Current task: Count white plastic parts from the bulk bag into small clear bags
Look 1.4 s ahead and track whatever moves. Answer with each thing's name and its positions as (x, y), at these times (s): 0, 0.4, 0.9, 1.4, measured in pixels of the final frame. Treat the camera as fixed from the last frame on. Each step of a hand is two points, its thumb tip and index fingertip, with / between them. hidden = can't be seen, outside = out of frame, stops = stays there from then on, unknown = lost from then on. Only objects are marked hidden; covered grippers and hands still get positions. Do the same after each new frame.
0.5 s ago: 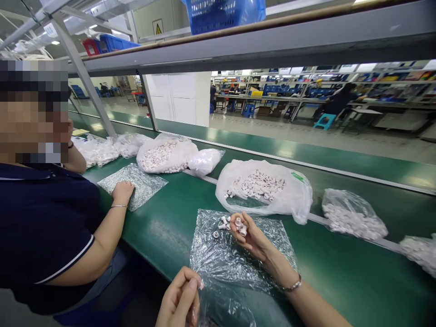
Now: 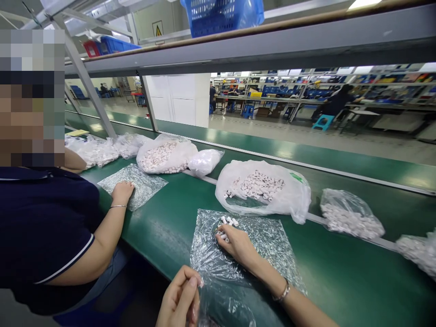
small clear plastic bag: (226, 306) (214, 295) (220, 304) (221, 299)
right hand: (219, 235)/(218, 234) outside/(205, 320) (235, 224)/(230, 218) (233, 215)/(234, 218)

